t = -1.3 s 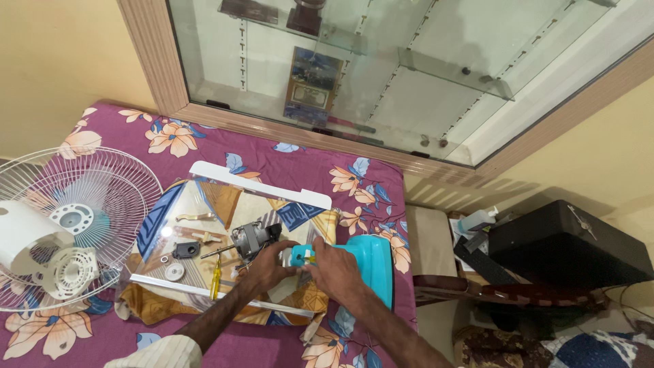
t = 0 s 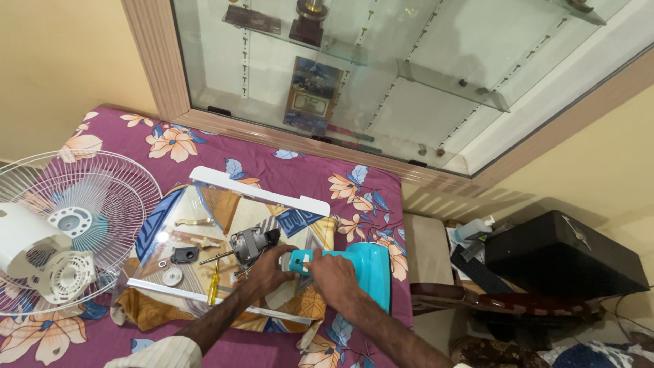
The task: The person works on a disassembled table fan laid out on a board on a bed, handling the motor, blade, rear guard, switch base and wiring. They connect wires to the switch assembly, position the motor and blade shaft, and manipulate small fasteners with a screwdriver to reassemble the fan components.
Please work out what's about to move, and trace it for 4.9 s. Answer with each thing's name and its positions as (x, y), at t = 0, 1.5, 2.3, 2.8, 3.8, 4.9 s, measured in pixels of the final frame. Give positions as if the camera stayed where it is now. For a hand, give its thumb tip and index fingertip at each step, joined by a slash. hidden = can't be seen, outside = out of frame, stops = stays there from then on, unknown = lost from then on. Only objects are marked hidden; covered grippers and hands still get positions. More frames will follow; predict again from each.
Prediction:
small yellow screwdriver: hidden (323, 266) (345, 266) (332, 253) (316, 245) (269, 266)
left hand: (298, 278)/(296, 250) (297, 283)/(293, 257) (305, 280)/(292, 246) (284, 300)/(287, 267) (213, 279)/(221, 272) (183, 241)/(184, 233)
right hand: (311, 272)/(321, 263) (326, 270)/(329, 266) (338, 283)/(347, 262) (321, 273)/(328, 242) (299, 251)/(313, 244) (259, 262)/(264, 272)

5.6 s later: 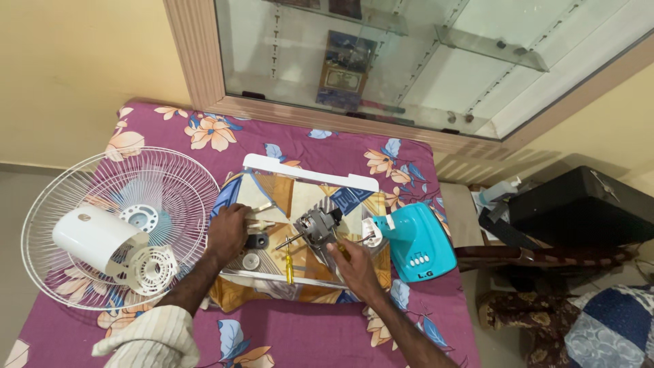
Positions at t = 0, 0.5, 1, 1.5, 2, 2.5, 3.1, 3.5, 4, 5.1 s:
teal fan base with neck and switches: (415, 240) (415, 240) (415, 240) (415, 240) (423, 239) (423, 238) (422, 235) (419, 240) (430, 246) (432, 259)
grey metal fan motor with shaft: (316, 225) (316, 225) (316, 225) (316, 225) (316, 225) (316, 225) (315, 228) (318, 232) (329, 232) (325, 225)
small yellow screwdriver: (340, 246) (337, 244) (348, 243) (383, 242) (403, 239) (397, 230) (403, 220) hidden hidden hidden
curved metal link strip: (262, 209) (258, 208) (301, 219) (349, 252) (353, 251) hidden hidden hidden hidden hidden
left hand: (243, 224)/(249, 210) (244, 217)/(245, 218) (296, 224)/(298, 217) (346, 265)/(347, 255) (343, 256)/(345, 251) (313, 238)/(317, 238) (317, 219)/(289, 231) (328, 235)/(300, 233) (341, 243)/(307, 232) (324, 242)/(311, 214)
right hand: (332, 247)/(336, 255) (326, 244)/(329, 251) (337, 240)/(331, 239) (369, 241)/(366, 239) (387, 238)/(390, 231) (380, 231)/(381, 228) (382, 238)/(387, 211) (391, 248)/(380, 216) (396, 243)/(396, 213) (386, 247)/(396, 222)

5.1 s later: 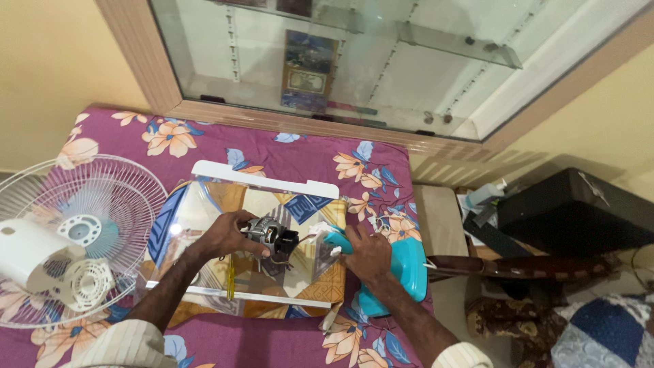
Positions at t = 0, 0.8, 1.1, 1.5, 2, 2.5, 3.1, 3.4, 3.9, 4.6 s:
teal fan base with neck and switches: (394, 268) (392, 255) (390, 249) (385, 248) (388, 254) (393, 249) (395, 250) (399, 250) stops
left hand: (265, 255)/(259, 224) (282, 256)/(257, 232) (283, 253)/(256, 227) (282, 247)/(253, 240) (271, 239)/(243, 243) (270, 233)/(245, 244) (261, 226)/(239, 223) (248, 240)/(241, 242) (238, 240)/(235, 236) (272, 261)/(272, 267)
right hand: (338, 258)/(348, 231) (341, 254)/(334, 233) (334, 253)/(330, 232) (332, 256)/(329, 224) (338, 253)/(333, 220) (343, 259)/(334, 227) (344, 260)/(340, 226) (346, 259)/(343, 227) (349, 257)/(349, 226) (354, 237)/(362, 235)

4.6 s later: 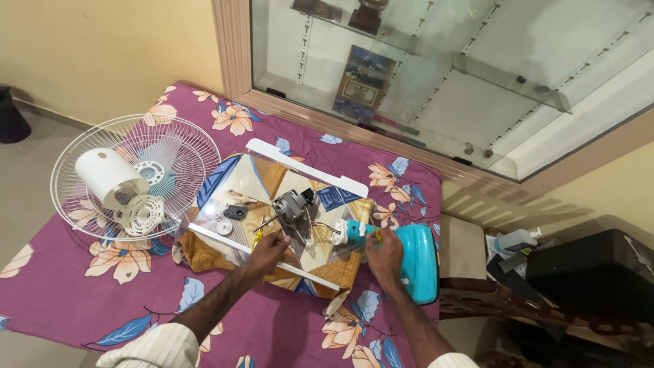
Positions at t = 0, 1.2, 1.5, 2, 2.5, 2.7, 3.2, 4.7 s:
teal fan base with neck and switches: (411, 260) (403, 261) (403, 261) (403, 261) (400, 262) (401, 261) (397, 243) (371, 284)
small yellow screwdriver: (376, 237) (336, 270) (322, 258) (327, 248) hidden hidden hidden hidden
left hand: (289, 238)/(287, 245) (310, 255)/(311, 263) (298, 256)/(291, 254) (296, 259)/(295, 261) (300, 261)/(303, 261) (298, 261)/(302, 260) (308, 255)/(309, 256) (292, 229)/(282, 199)
right hand: (368, 236)/(375, 236) (326, 281)/(322, 275) (309, 263)/(308, 256) (312, 243)/(316, 244) (324, 248)/(339, 224) (331, 240)/(341, 221) (331, 245)/(341, 230) (341, 242)/(362, 230)

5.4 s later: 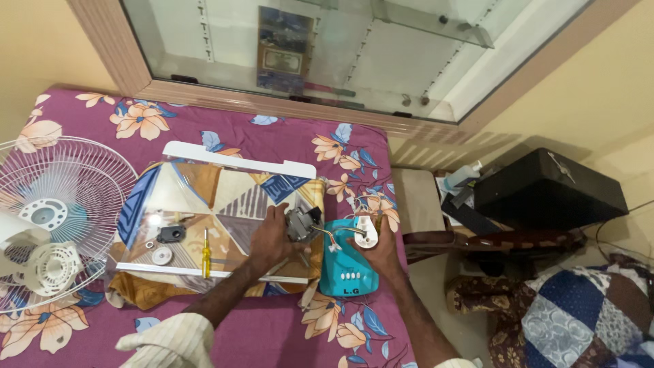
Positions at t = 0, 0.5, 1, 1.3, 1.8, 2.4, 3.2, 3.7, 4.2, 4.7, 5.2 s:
small yellow screwdriver: hidden hidden hidden (330, 281) (268, 269) (248, 255) (241, 253) (248, 251) stops
curved metal link strip: hidden hidden hidden hidden hidden (231, 264) (227, 266) (233, 271) (227, 281) (250, 273) (225, 223)
left hand: (309, 252)/(285, 206) (312, 226)/(293, 208) (330, 243)/(332, 235) (294, 245)/(295, 240) (244, 256)/(243, 253) (225, 268)/(229, 256) (216, 274)/(220, 265) (220, 272)/(222, 264) (214, 278)/(215, 274) (244, 308)/(246, 309) (195, 269)/(195, 263)
right hand: (347, 240)/(365, 218) (382, 246)/(401, 227) (357, 276)/(355, 281) (325, 289)/(321, 272) (270, 280)/(263, 259) (258, 273)/(256, 266) (253, 277)/(250, 270) (227, 308)/(225, 294) (249, 279)/(240, 273) (256, 259)/(254, 257) (232, 233)/(231, 232)

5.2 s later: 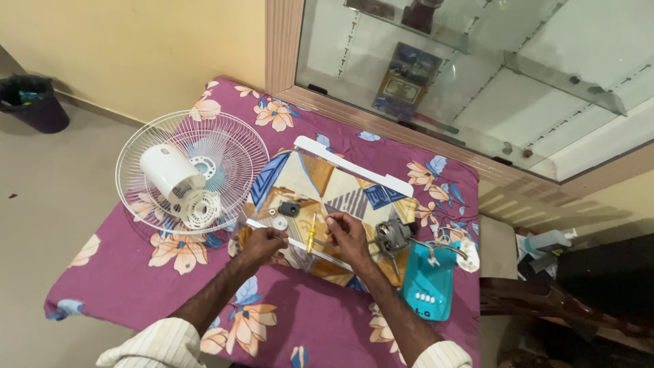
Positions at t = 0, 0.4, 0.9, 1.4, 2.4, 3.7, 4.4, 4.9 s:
curved metal link strip: (326, 212) (295, 218) (293, 214) (301, 214) (296, 204) (304, 206) stops
black plastic gearbox cover: (289, 209) (285, 217) (296, 212) (299, 218) stops
left hand: (285, 244)/(285, 240) (269, 222)/(270, 219) (270, 214)/(270, 214) (271, 213)/(271, 210) (276, 213)/(271, 213) (272, 208)/(275, 204) (276, 233)/(276, 228) (309, 264)/(312, 258)
right hand: (329, 222)/(327, 221) (292, 221)/(290, 211) (291, 216)/(292, 210) (296, 217)/(296, 205) (297, 207)/(298, 193) (310, 227)/(309, 214) (318, 244)/(321, 235) (317, 269)/(316, 260)

